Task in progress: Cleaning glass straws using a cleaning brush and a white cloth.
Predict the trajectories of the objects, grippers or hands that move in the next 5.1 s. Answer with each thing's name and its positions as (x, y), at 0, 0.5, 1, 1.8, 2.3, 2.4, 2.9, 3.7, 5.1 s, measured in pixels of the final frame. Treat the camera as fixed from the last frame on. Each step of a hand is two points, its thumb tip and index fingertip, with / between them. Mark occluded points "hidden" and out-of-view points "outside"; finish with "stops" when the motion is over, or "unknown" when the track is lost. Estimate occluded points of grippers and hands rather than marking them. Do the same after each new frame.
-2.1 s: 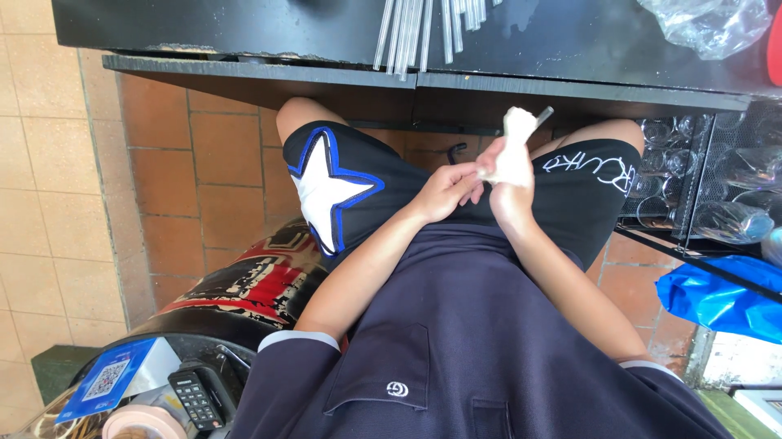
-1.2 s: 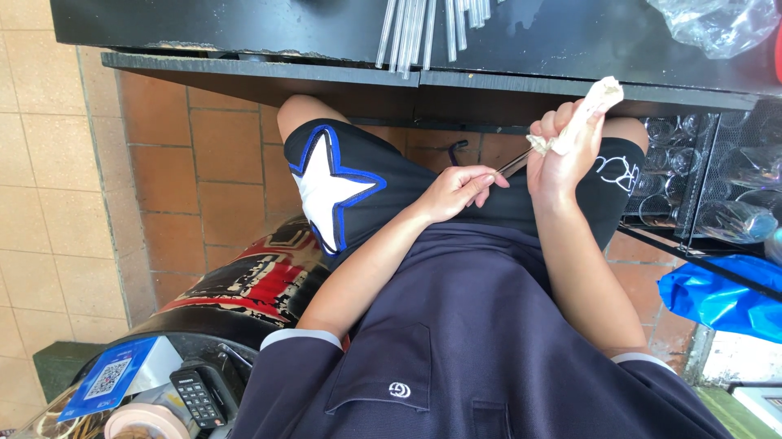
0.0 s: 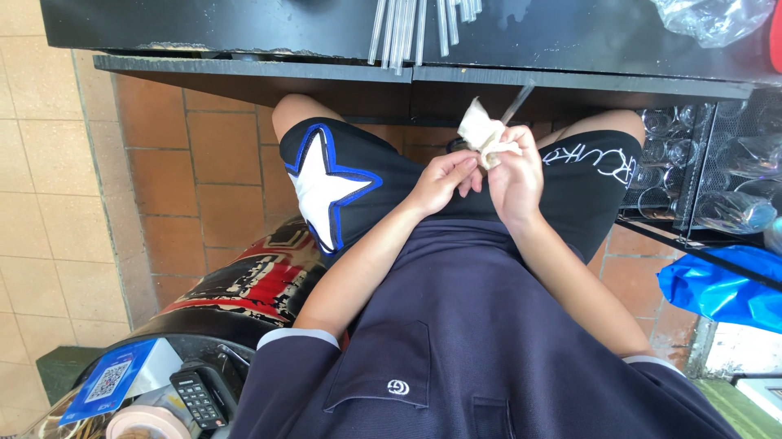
clear glass straw: (500, 124) (511, 135) (507, 150) (511, 133) (517, 152) (515, 152) (509, 151) (518, 134) (506, 135)
white cloth: (485, 133) (490, 157) (541, 123) (510, 134) (550, 132) (558, 126) (531, 119) (532, 113) (522, 96)
left hand: (472, 161)/(490, 164) (477, 166)/(483, 179) (484, 164)/(492, 179) (475, 163)/(489, 172) (486, 170)/(491, 186) (488, 170)/(491, 187) (484, 181)/(489, 188) (481, 168)/(478, 180) (483, 177)/(473, 183)
right hand: (502, 152)/(509, 142) (506, 139)/(490, 148) (579, 107)/(545, 112) (536, 131)/(515, 120) (564, 114)/(541, 126) (579, 108)/(553, 120) (544, 116)/(526, 122) (547, 110)/(532, 93) (542, 96)/(514, 87)

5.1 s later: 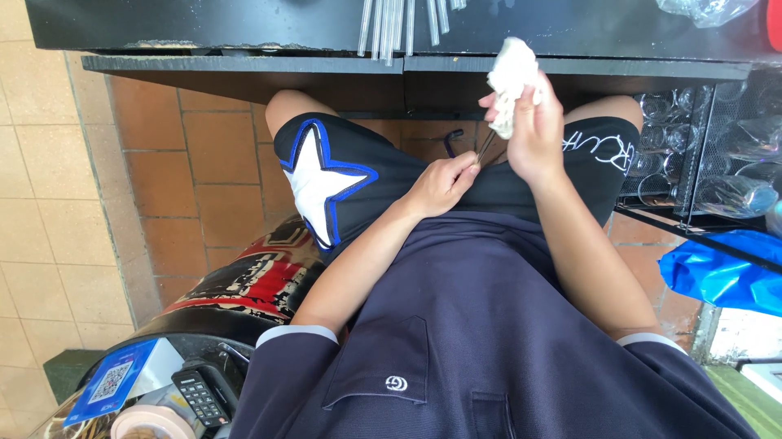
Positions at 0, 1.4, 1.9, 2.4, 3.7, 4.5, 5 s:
clear glass straw: (499, 124) (503, 110) (444, 142) (444, 143) (451, 144) stops
white cloth: (512, 83) (493, 125) (454, 163) (449, 155) (464, 146) (454, 156) (457, 155)
left hand: (477, 168)/(468, 175) (467, 159)/(469, 158) (428, 125)/(438, 114) (428, 124)/(438, 117) (440, 129)/(448, 119) (433, 125)/(441, 117) (444, 129)/(444, 113)
right hand: (532, 82)/(503, 75) (495, 131)/(479, 123) (467, 152)/(449, 155) (454, 160)/(452, 148) (468, 165)/(468, 171) (454, 153)/(450, 156) (459, 146)/(449, 153)

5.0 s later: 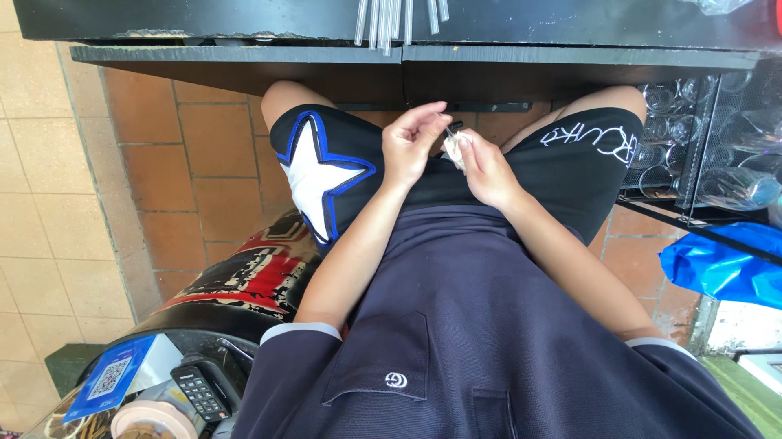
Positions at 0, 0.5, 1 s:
clear glass straw: (451, 137) (424, 129) (449, 141)
left hand: (443, 122)/(443, 105) (397, 104)/(399, 89) (437, 121)/(439, 108)

